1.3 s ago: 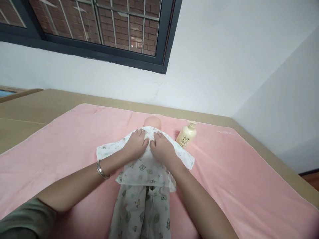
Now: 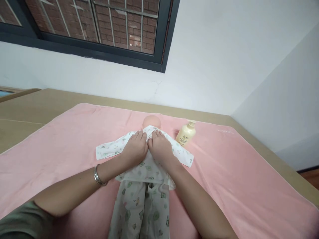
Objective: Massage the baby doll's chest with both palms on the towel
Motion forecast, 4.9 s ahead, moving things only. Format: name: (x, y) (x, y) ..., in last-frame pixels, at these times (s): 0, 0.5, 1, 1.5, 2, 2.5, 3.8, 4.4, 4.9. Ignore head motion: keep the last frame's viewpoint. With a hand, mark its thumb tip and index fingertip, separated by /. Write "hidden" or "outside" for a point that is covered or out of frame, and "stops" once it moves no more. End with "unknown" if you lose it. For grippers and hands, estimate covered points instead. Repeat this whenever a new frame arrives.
right hand: (151, 137)/(152, 132) (151, 137)/(154, 130) (152, 137)/(154, 130) (152, 137)/(154, 130) (151, 137)/(153, 129) (151, 136)/(155, 129) (154, 135)/(156, 137) (153, 141)/(154, 143) (161, 137)/(158, 138)

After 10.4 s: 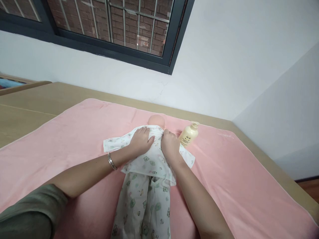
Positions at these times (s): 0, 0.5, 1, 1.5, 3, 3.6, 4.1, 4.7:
right hand: (166, 136)/(165, 136) (167, 137)/(164, 136) (167, 137)/(164, 136) (167, 137)/(164, 136) (159, 139)/(160, 138) (159, 139)/(162, 139) (158, 135)/(160, 129) (157, 134)/(160, 128)

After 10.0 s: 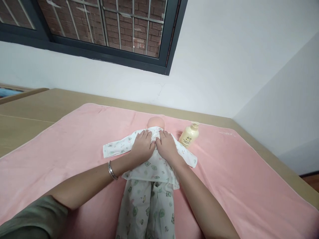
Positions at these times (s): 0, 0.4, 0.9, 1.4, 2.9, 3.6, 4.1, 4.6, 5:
left hand: (152, 140)/(152, 132) (153, 143)/(152, 133) (152, 140)/(151, 132) (152, 139)/(153, 135) (151, 138)/(153, 131) (151, 139)/(152, 131) (154, 141)/(155, 134) (173, 117)/(182, 122) (167, 116)/(177, 118)
right hand: (158, 137)/(160, 130) (158, 137)/(159, 130) (156, 142)/(155, 135) (156, 141)/(158, 134) (155, 138)/(154, 130) (158, 136)/(160, 131) (172, 131)/(173, 120) (196, 129)/(191, 121) (193, 126)/(191, 124)

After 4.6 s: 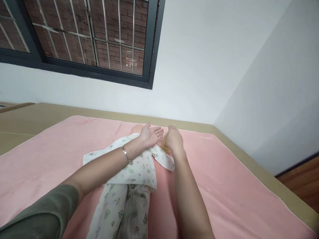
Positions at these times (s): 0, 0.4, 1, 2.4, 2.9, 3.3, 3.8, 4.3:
left hand: (151, 123)/(161, 127) (144, 122)/(155, 124) (89, 108)/(110, 104) unknown
right hand: (171, 133)/(168, 126) (169, 130)/(168, 129) (173, 131)/(170, 126) (65, 199)/(56, 171) unknown

